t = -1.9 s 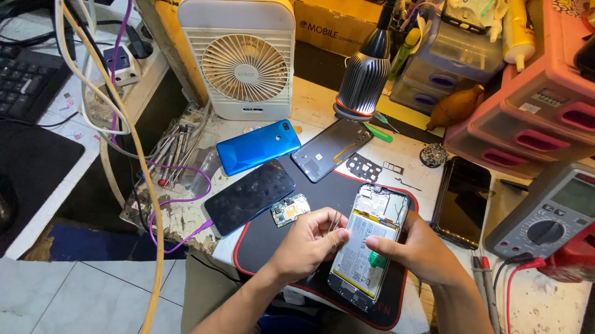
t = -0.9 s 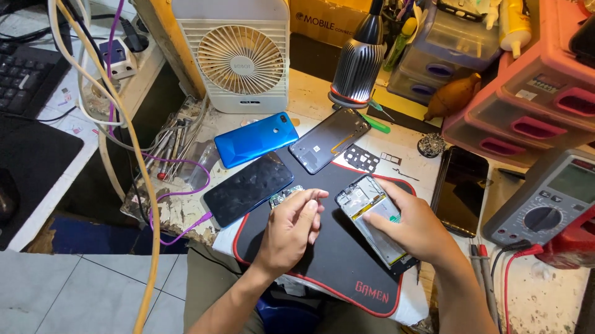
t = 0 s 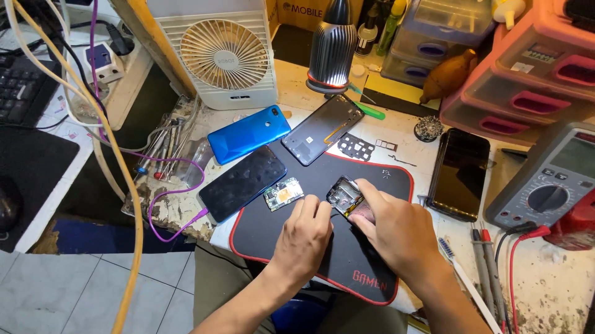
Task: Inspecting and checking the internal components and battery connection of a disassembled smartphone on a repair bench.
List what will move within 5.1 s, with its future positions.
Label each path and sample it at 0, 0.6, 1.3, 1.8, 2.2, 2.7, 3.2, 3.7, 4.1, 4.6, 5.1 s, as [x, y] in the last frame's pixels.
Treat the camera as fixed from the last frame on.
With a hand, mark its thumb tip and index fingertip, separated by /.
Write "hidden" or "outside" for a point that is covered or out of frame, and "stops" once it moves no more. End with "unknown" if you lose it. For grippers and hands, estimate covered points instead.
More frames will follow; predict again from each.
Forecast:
left hand: [313, 217]/[319, 228] [315, 217]/[325, 232] [319, 214]/[324, 228] [323, 215]/[325, 227] [320, 213]/[325, 229] [320, 211]/[324, 229] [319, 214]/[324, 229] [323, 214]/[326, 229] [324, 214]/[327, 230] [325, 213]/[327, 227] [330, 211]/[329, 224]

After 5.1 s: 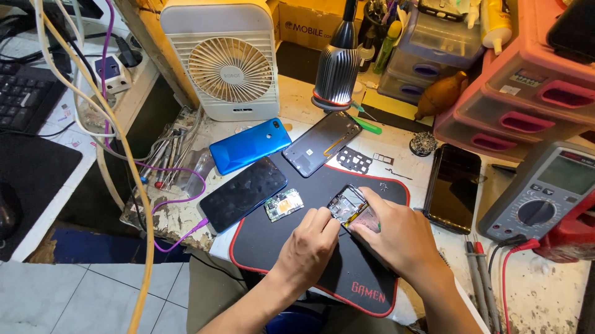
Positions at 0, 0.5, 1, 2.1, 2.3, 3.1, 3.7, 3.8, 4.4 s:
opened smartphone with exposed battery: [365, 225] [365, 224] [365, 228] [364, 224] [353, 227] [344, 236] [342, 236] [342, 237] [339, 244]
curved metal tweezers: hidden hidden [323, 225] [280, 226] stops
orange-brown rubber air blower: [442, 95] [442, 95] [442, 95] [442, 95] [442, 95] [438, 100] [431, 76] [441, 81] [348, 196]
left hand: [331, 222]/[330, 234] [329, 222]/[330, 234] [313, 230]/[312, 238] [344, 229]/[352, 219] [337, 222]/[346, 221] [323, 229]/[337, 224] stops
right hand: [355, 227]/[362, 190] [355, 227]/[363, 190] [354, 227]/[364, 191] [364, 213]/[368, 186] [364, 220]/[365, 191] [419, 100]/[441, 92] [419, 74]/[436, 51] [456, 75]/[487, 45] [347, 175]/[347, 198]

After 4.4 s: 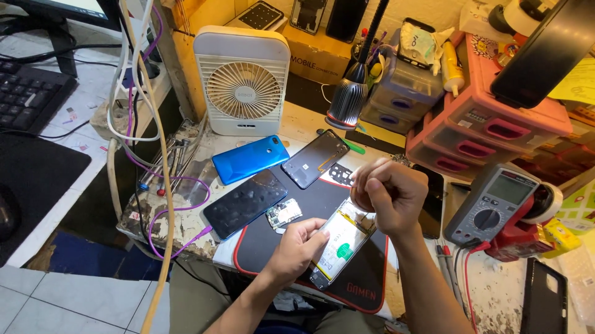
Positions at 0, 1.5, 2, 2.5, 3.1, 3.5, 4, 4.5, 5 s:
opened smartphone with exposed battery: [342, 243] [344, 238] [338, 235] [339, 236] [341, 234] [336, 231] [336, 230] [359, 207] [372, 226]
curved metal tweezers: [282, 231] [282, 231] [282, 231] [282, 231] [282, 231] [282, 231] [282, 231] [282, 231] [322, 236]
orange-brown rubber air blower: [370, 193] [374, 209] [360, 221] [363, 213] [393, 178] [403, 120] [408, 127] stops
left hand: [330, 232]/[340, 229] [335, 240]/[338, 236] [333, 241]/[329, 245] [337, 241]/[329, 242] [333, 240]/[331, 238] [328, 233]/[329, 231] [326, 233]/[328, 229] [352, 230]/[348, 216] [318, 232]/[313, 243]
right hand: [370, 177]/[366, 195] [400, 197]/[379, 207] [372, 200]/[373, 230] [384, 193]/[370, 214] [423, 147]/[403, 167] [394, 116]/[411, 102] [399, 114]/[412, 97] [363, 196]/[357, 175] [357, 236]/[366, 183]

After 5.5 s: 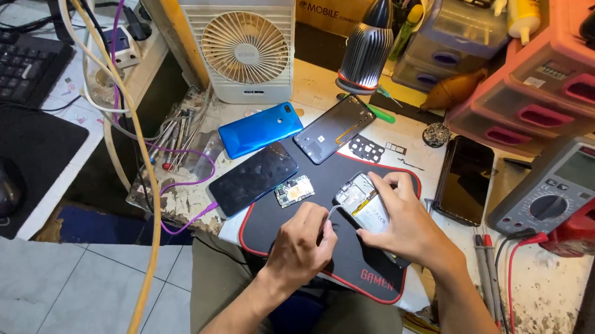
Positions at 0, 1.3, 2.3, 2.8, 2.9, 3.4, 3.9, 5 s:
curved metal tweezers: [325, 218] [341, 219] [342, 210] [344, 217] [343, 219] [347, 222] [348, 224] [340, 215]
left hand: [325, 222]/[325, 223] [346, 223]/[342, 229] [343, 219]/[342, 217] [347, 221]/[339, 230] [346, 222]/[336, 233] [350, 227]/[338, 233] [348, 224]/[341, 242] [335, 217]/[334, 235]
right hand: [361, 234]/[371, 176] [365, 231]/[372, 186] [372, 228]/[370, 186] [366, 236]/[371, 186] stops

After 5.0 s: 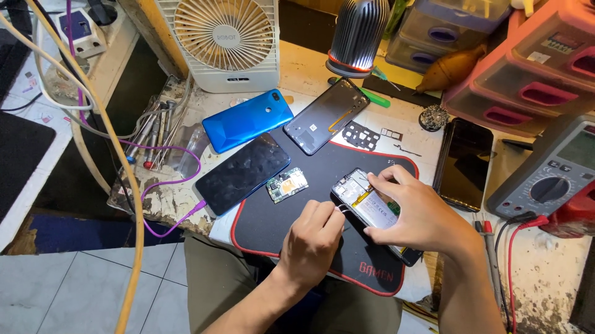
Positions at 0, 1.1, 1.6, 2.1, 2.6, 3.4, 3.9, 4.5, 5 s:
curved metal tweezers: [337, 212] [340, 214] [346, 219] [347, 220] [341, 211] [348, 221] [346, 213] [349, 220] [354, 220]
left hand: [331, 212]/[331, 232] [335, 215]/[333, 234] [348, 221]/[339, 237] [346, 221]/[343, 234] [349, 213]/[351, 212] [348, 220]/[338, 235] [344, 214]/[340, 223] [353, 219]/[341, 233] [353, 221]/[345, 230]
right hand: [367, 234]/[368, 176] [366, 232]/[368, 176] [366, 231]/[367, 177] [365, 232]/[366, 176] [366, 235]/[369, 159] [368, 234]/[366, 157] [370, 233]/[366, 158] stops

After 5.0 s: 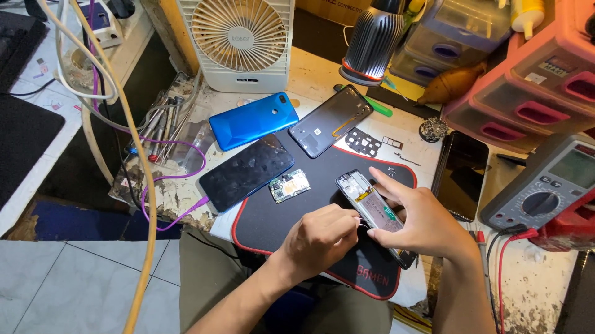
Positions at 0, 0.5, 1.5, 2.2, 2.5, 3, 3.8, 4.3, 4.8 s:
right hand: [373, 235]/[368, 167] [372, 237]/[365, 170] [374, 235]/[362, 176] [370, 232]/[362, 177] stops

